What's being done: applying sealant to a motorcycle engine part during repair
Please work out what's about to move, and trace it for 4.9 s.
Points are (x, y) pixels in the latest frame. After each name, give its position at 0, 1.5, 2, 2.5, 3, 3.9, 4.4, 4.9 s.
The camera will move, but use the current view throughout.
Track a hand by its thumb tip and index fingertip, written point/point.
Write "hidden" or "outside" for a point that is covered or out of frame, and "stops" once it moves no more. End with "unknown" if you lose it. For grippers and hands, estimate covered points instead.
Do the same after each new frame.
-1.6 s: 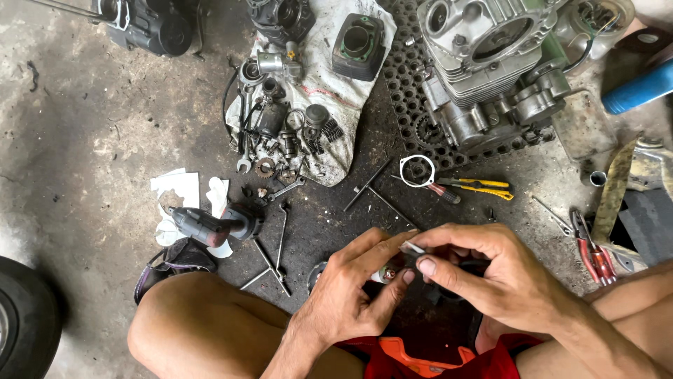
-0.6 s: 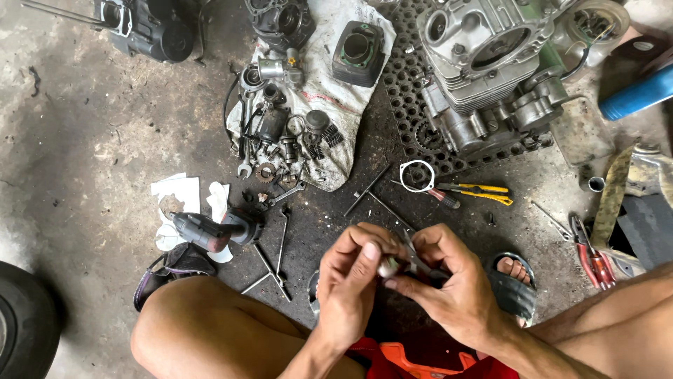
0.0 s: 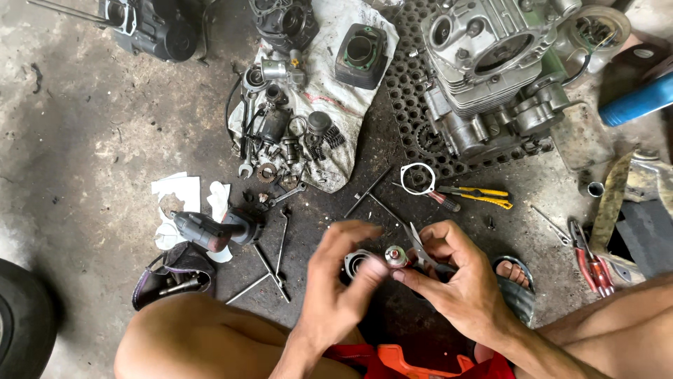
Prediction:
red and white sealant tube: (395, 258) (396, 244) (420, 231) (421, 210) (415, 222) (407, 233) (404, 240) (410, 244)
small black-handled scissors: (426, 258) (346, 224) stops
left hand: (375, 258)/(376, 241) (408, 258)/(401, 258) (424, 260)/(420, 269) (406, 247)/(404, 271) (410, 253)/(404, 280) (408, 252)/(410, 272) (408, 252)/(414, 271) (412, 259)/(413, 276)
right hand: (397, 274)/(416, 245) (404, 249)/(402, 204) (418, 232)/(412, 229) (420, 248)/(409, 239) (419, 251)/(422, 269) (419, 252)/(433, 271) (419, 259)/(422, 273) (421, 262)/(420, 275)

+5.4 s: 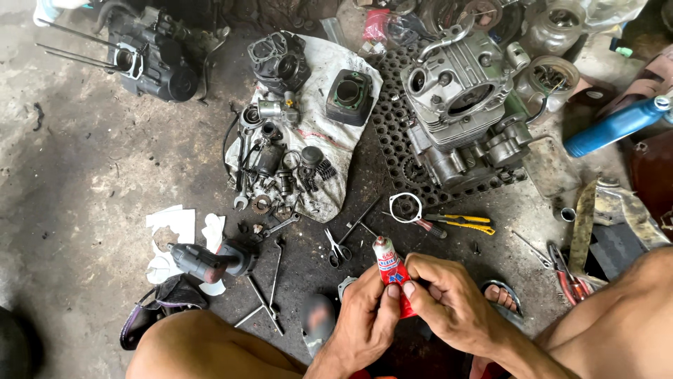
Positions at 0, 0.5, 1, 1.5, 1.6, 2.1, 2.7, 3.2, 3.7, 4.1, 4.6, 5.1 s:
red and white sealant tube: (393, 275) (391, 276) (393, 276) (400, 289) (401, 290) (401, 288) (404, 287) (415, 291) (447, 301) (457, 291) (489, 278) (507, 274)
round metal engine cover: (349, 290) (349, 290) (349, 290) (349, 290) (349, 290) (349, 290) (349, 290) (349, 290) (349, 290) (360, 299) outside (483, 357)
left hand: (395, 287)/(400, 298) (392, 284)/(393, 299) (392, 279)/(394, 298) (393, 286)/(391, 304) (392, 284)/(385, 305) (395, 286)/(391, 296) (394, 286)/(387, 297) (399, 293)/(396, 291) (356, 293)/(333, 275) (365, 308)/(338, 281) (449, 311)/(393, 260) (408, 262)/(435, 258)
right hand: (403, 282)/(419, 301) (400, 292)/(392, 299) (403, 284)/(407, 302) (403, 283)/(409, 300) (401, 283)/(407, 298) (406, 280)/(407, 287) (407, 276)/(402, 248) (417, 285)/(419, 230) (446, 293)/(458, 223) (453, 297)/(454, 236) (455, 286)/(488, 214) (468, 266)/(491, 209)

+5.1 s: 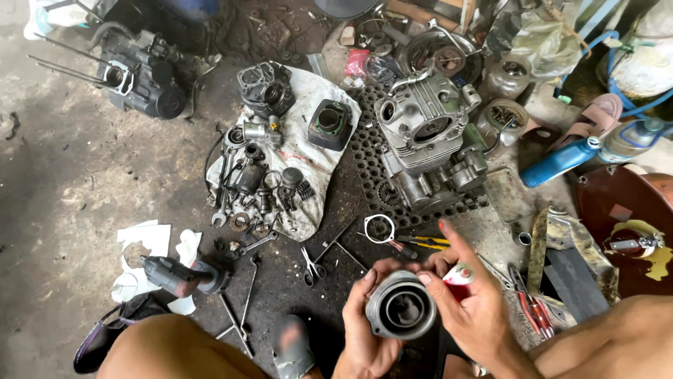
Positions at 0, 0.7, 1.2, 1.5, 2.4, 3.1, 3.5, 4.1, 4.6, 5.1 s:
red and white sealant tube: (459, 281) (517, 325) (440, 346) (439, 344) (433, 340) (405, 371) (406, 375) hidden hidden hidden
round metal engine cover: (402, 307) (406, 307) (387, 294) (386, 289) (387, 299) (334, 277) (299, 260) (291, 297) (283, 305) (281, 310)
left hand: (373, 272)/(398, 269) (367, 327)/(432, 300) (370, 285)/(416, 276) (367, 269)/(413, 271) (352, 275)/(398, 266) (310, 278)/(352, 252) (305, 272)/(345, 253) (305, 303)/(376, 276) (298, 320)/(359, 280) (298, 329)/(348, 279)
right hand: (426, 274)/(445, 222) (491, 300)/(494, 260) (411, 323)/(422, 270) (389, 317)/(382, 299) (429, 351)/(436, 270) (377, 321)/(391, 270) (395, 361)/(409, 289) (445, 326)/(463, 246) (410, 326)/(391, 281) (363, 329)/(386, 266)

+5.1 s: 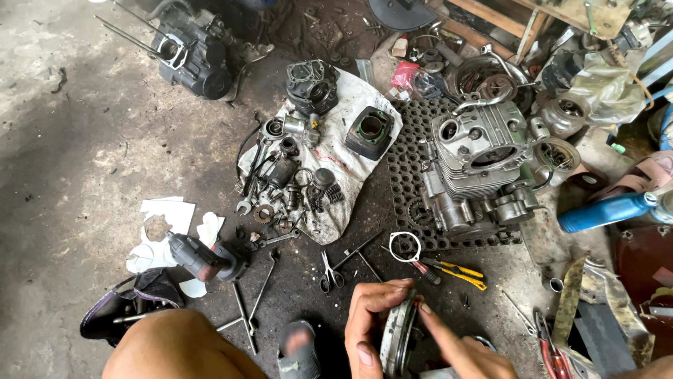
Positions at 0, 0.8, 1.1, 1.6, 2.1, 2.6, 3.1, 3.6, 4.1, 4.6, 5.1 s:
red and white sealant tube: hidden (463, 376) (462, 376) outside outside outside outside outside outside (468, 370) (475, 378)
round metal engine cover: (399, 336) (412, 340) (413, 341) (413, 341) (407, 338) (402, 332) (407, 336) (419, 348) (420, 348) (410, 345) (409, 344)
left hand: (360, 348)/(407, 301) (376, 349)/(423, 307) (376, 347)/(424, 306) (371, 348)/(423, 307) (362, 344)/(418, 304) (354, 336)/(414, 300) (335, 319)/(421, 307) (350, 338)/(435, 325) (369, 351)/(439, 321) (348, 344)/(430, 318) (348, 358)/(425, 321)
right hand: (401, 354)/(436, 292) outside/(434, 308) (443, 375)/(434, 312) outside/(438, 321) (458, 355)/(433, 318) (442, 372)/(427, 324) (448, 378)/(437, 332) outside/(443, 338) outside/(426, 360) (466, 344)/(446, 320) (461, 363)/(440, 328)

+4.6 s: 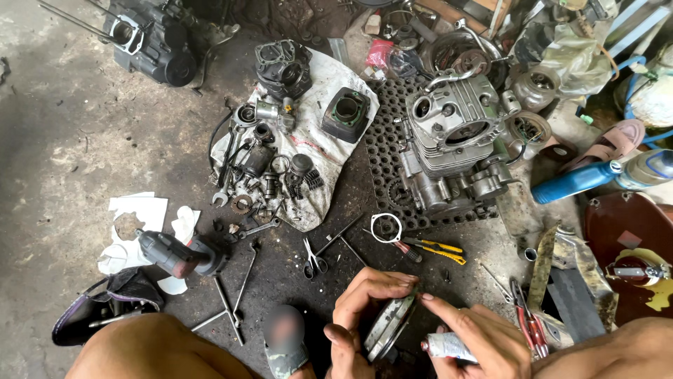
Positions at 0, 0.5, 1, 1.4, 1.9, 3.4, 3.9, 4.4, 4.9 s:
red and white sealant tube: (450, 346) (457, 353) (464, 365) (449, 323) (435, 328) (435, 332) (416, 345) (420, 338) (423, 343)
round metal engine cover: (390, 327) (390, 326) (398, 331) (381, 314) (381, 313) (361, 284) (389, 300) (383, 299) (392, 304)
left hand: (326, 333)/(410, 299) (327, 347)/(405, 302) (342, 357)/(413, 308) (322, 320)/(393, 288) (323, 312)/(395, 284) (307, 260)/(358, 252) (358, 309)/(401, 272) (355, 311)/(393, 273) (368, 324)/(401, 277)
right hand: (447, 320)/(427, 299) (443, 339)/(422, 307) (437, 362)/(428, 325) (447, 317)/(439, 281) (432, 326)/(445, 274) (437, 328)/(442, 279) (423, 352)/(417, 276) (425, 347)/(414, 277) (426, 350)/(415, 283)

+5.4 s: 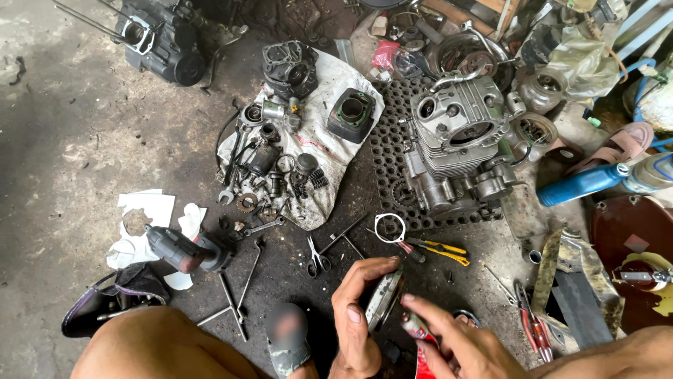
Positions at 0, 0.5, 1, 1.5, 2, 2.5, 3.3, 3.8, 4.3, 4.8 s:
red and white sealant tube: (423, 342) (414, 350) (419, 369) (417, 368) (423, 358) (422, 357) (426, 354) (423, 357) (430, 332) (432, 329)
round metal engine cover: (385, 299) (387, 299) (385, 292) (375, 288) (373, 291) (376, 291) (377, 293) (378, 292) (371, 290) (372, 290)
left hand: (352, 312)/(397, 271) (360, 314)/(401, 273) (348, 303)/(400, 264) (332, 293)/(391, 260) (328, 293)/(389, 262) (337, 298)/(389, 263) (336, 303)/(388, 262) (342, 301)/(390, 264) (327, 289)/(389, 264) (328, 286)/(388, 263)
right hand: (426, 346)/(408, 299) (422, 346)/(401, 313) (425, 343)/(395, 314) (424, 339)/(395, 309) (422, 334)/(396, 293) (420, 334)/(396, 295) (424, 328)/(404, 284) (421, 330)/(398, 292) (429, 325)/(431, 272) (428, 325)/(429, 282)

